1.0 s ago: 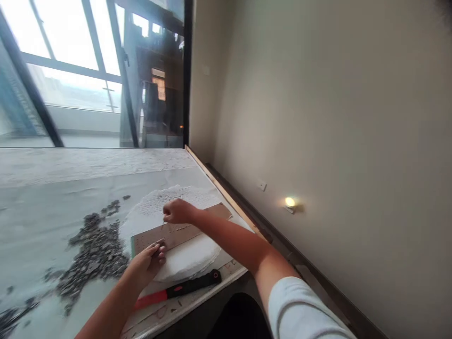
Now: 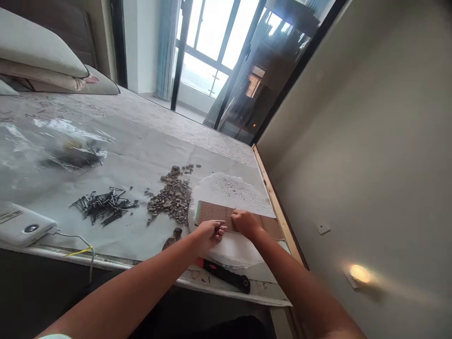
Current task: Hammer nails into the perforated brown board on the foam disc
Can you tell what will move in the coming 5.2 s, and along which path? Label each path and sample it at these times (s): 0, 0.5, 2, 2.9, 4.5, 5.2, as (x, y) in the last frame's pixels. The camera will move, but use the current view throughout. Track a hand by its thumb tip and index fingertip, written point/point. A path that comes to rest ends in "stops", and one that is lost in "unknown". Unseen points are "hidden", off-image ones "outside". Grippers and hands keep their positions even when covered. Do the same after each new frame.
left hand: (222, 223)/(224, 221) (221, 224)/(221, 222) (219, 219)/(222, 217) (218, 219)/(220, 215) (225, 279)/(225, 275) unknown
right hand: (237, 220)/(235, 223) (235, 217)/(234, 220) (238, 219)/(236, 221) (234, 220)/(232, 214) (216, 272)/(216, 267) (230, 251)/(227, 238)

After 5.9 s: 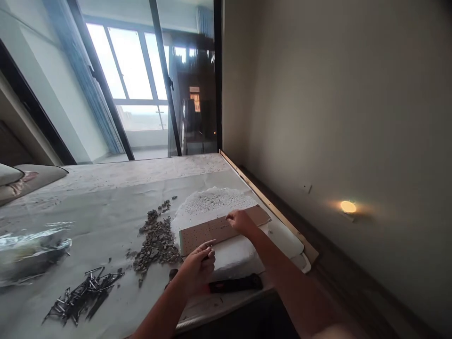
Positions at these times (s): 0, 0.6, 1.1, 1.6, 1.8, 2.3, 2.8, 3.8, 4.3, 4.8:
small bunch of nails: (209, 250) (205, 254) (203, 255) (201, 256) (199, 258) (202, 252) (204, 258) (202, 242) (202, 243) (204, 247)
left hand: (212, 247)/(215, 240) (209, 250)/(210, 242) (206, 251)/(207, 244) (205, 252)/(205, 245) (205, 254)/(204, 245) (203, 250)/(204, 243) (208, 251)/(207, 249) (206, 238)/(205, 233) stops
right hand: (228, 220)/(225, 220) (225, 228)/(224, 232) (223, 227)/(221, 230) (221, 229)/(218, 229) (219, 227)/(217, 228) (217, 222)/(215, 224) (206, 254)/(203, 254) (223, 232)/(221, 230) (222, 230)/(222, 226) (221, 216)/(215, 215)

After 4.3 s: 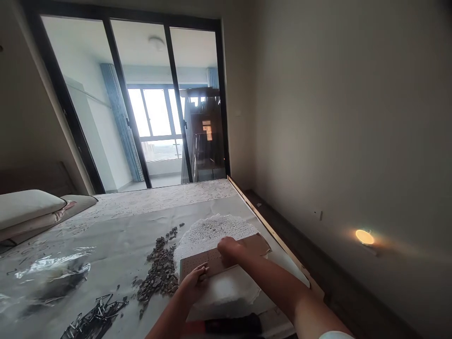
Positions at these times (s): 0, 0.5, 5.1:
right hand: (223, 260)/(223, 255) (221, 246)/(215, 244) (227, 261)/(224, 263)

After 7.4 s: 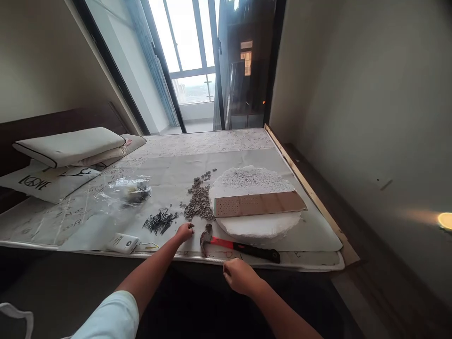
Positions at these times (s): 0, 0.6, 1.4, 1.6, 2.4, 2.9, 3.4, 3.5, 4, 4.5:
small bunch of nails: (191, 227) (198, 221) (203, 228) (203, 229) (199, 229) stops
left hand: (196, 230)/(196, 226) (197, 226)/(200, 224) (204, 234)/(203, 226) (204, 234)/(203, 225) (198, 231)/(201, 227) (197, 229)/(197, 227) stops
right hand: (227, 273)/(225, 277) (230, 268)/(229, 273) (229, 264)/(228, 267) (234, 254)/(234, 253) (239, 247)/(236, 247) (232, 250)/(233, 245) (232, 248)/(231, 249) stops

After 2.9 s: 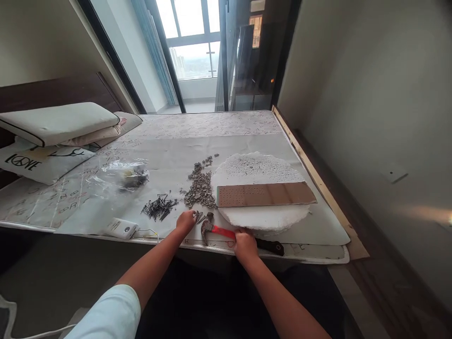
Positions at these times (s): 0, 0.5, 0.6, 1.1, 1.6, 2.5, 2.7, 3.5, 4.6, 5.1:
claw hammer with red and black handle: (238, 236) (238, 236) (238, 236) (238, 236) (238, 236) (238, 236) (238, 236) (235, 238) (225, 246) (224, 250)
left hand: (196, 217)/(196, 214) (197, 216)/(196, 214) (197, 216)/(196, 214) (199, 217)/(197, 212) (198, 215)/(197, 217) (197, 217)/(196, 213) (194, 216)/(196, 211) (197, 215)/(198, 212) (190, 205)/(188, 205) (199, 219)/(201, 218)

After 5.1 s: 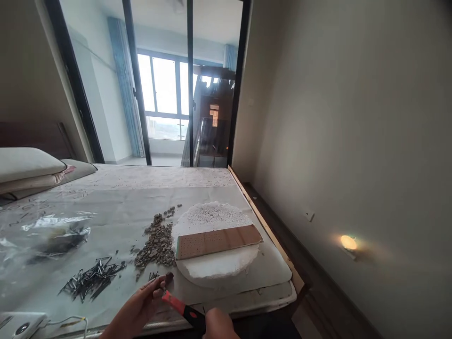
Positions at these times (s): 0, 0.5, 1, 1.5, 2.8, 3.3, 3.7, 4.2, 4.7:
claw hammer with red and black handle: (186, 312) (205, 290) (245, 261) (234, 276) (233, 274) (236, 274) (236, 272) (239, 270) (240, 269)
left hand: (160, 280)/(162, 279) (143, 238)/(146, 237) (195, 254)/(189, 268) (157, 292)/(153, 300) (152, 288)/(158, 277) (155, 286)/(156, 279) (155, 283)/(152, 287) (157, 283)/(154, 286) (154, 282)/(153, 275)
right hand: outside/(208, 331) outside/(209, 338) (234, 306)/(236, 303) (235, 318)/(238, 318) (235, 315)/(238, 314) stops

